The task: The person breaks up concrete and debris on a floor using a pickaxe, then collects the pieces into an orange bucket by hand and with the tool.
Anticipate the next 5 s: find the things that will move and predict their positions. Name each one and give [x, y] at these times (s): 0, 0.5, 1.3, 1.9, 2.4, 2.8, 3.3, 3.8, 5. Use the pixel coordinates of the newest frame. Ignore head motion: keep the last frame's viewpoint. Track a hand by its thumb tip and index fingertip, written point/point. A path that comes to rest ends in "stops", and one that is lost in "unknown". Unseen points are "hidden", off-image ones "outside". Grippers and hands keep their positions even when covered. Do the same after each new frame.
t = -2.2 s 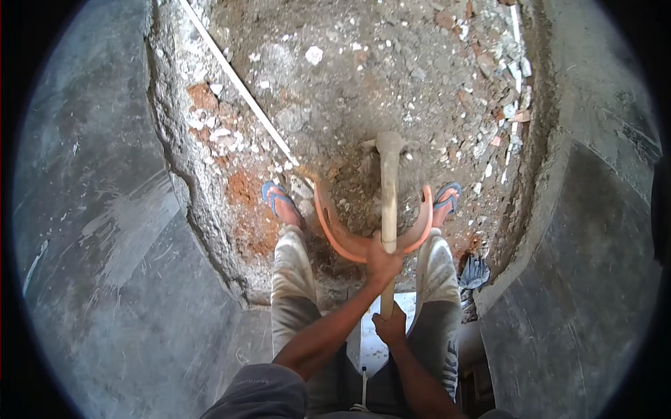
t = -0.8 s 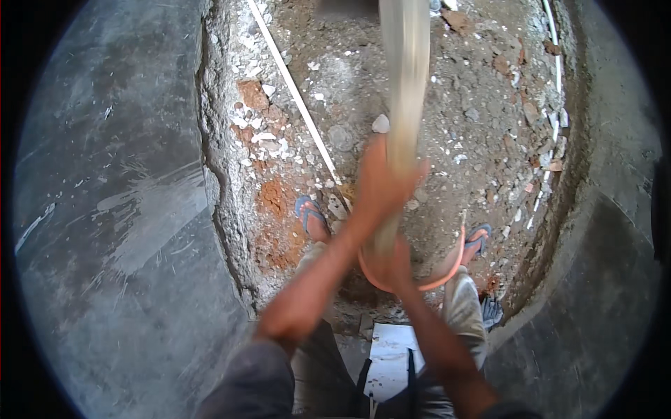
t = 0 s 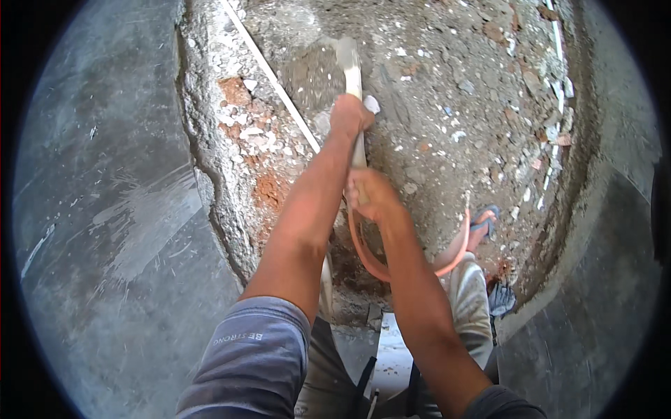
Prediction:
wooden-handled hoe (pickaxe): [353, 86] [434, 236] [444, 144] [396, 278] [186, 238] [166, 267] [151, 282] [185, 364] hidden
left hand: [361, 114]/[351, 108] [438, 264]/[428, 263] [453, 140]/[453, 144] [418, 294]/[414, 296] [204, 242]/[204, 242] [158, 254]/[161, 248] [147, 279]/[149, 275] [184, 343]/[183, 348] unknown
right hand: [345, 179]/[349, 180] [394, 345]/[397, 348] [470, 242]/[479, 230] [406, 379]/[418, 371] [531, 388]/[521, 393] [396, 410]/[402, 409] [611, 333]/[607, 330] unknown

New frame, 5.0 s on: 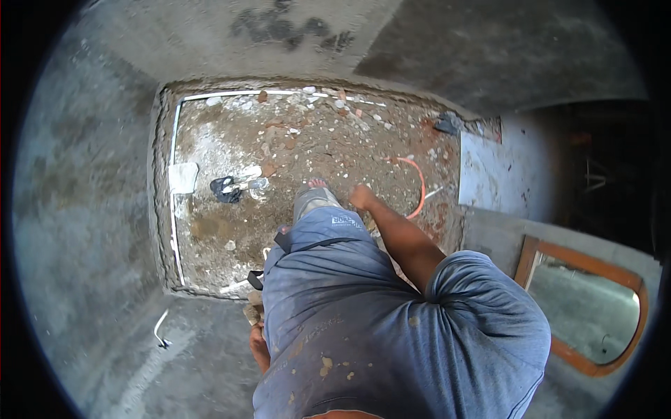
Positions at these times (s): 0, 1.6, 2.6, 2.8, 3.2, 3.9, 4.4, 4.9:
wooden-handled hoe (pickaxe): [253, 312] [225, 281] [266, 253] [249, 266] [273, 271] [274, 269] [236, 288] [285, 249]
right hand: [352, 199]/[354, 198] [234, 285]/[233, 282] [318, 252]/[316, 248] [275, 266]/[273, 263] [314, 257]/[313, 254] [317, 253]/[316, 249] [282, 256]/[277, 253] [335, 246]/[333, 243]

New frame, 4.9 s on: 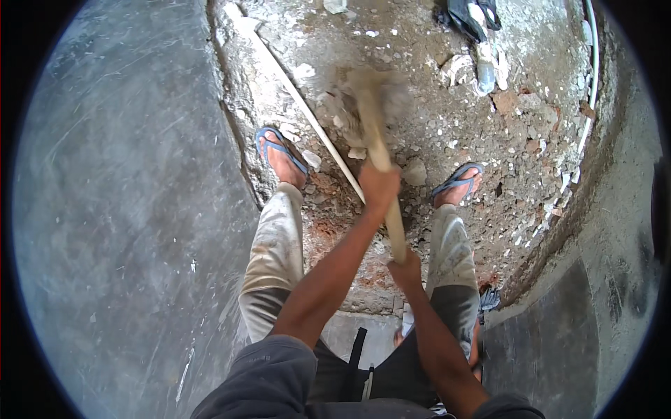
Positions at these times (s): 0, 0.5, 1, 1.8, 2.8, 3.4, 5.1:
wooden-handled hoe (pickaxe): [377, 147] [360, 114] [372, 68] [394, 83] [324, 26] [433, 99] [415, 105]
white PVC pipe with tee fitting: [304, 108] [304, 108] [304, 108] [304, 108] [304, 108] [319, 123] [193, 258]
left hand: [395, 154]/[383, 153] [367, 124]/[359, 126] [410, 87]/[405, 90] [413, 109]/[394, 101] [349, 55]/[337, 60] [304, 88]/[307, 73] [292, 297]/[280, 288]
right hand: [388, 256]/[392, 244] [366, 235]/[370, 236] [418, 200]/[422, 191] [375, 227]/[381, 224] [331, 145]/[334, 139] [442, 223]/[454, 211] [472, 152]/[482, 138]

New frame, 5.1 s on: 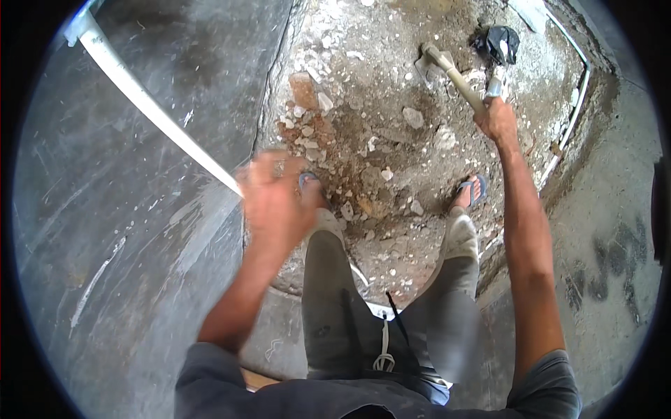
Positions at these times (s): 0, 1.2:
wooden-handled hoe (pickaxe): [451, 73] [410, 138]
white PVC pipe with tee fitting: [173, 131] [219, 191]
left hand: [310, 180]/[305, 161] [411, 145]/[405, 144]
right hand: [483, 116]/[490, 111] [398, 223]/[401, 225]

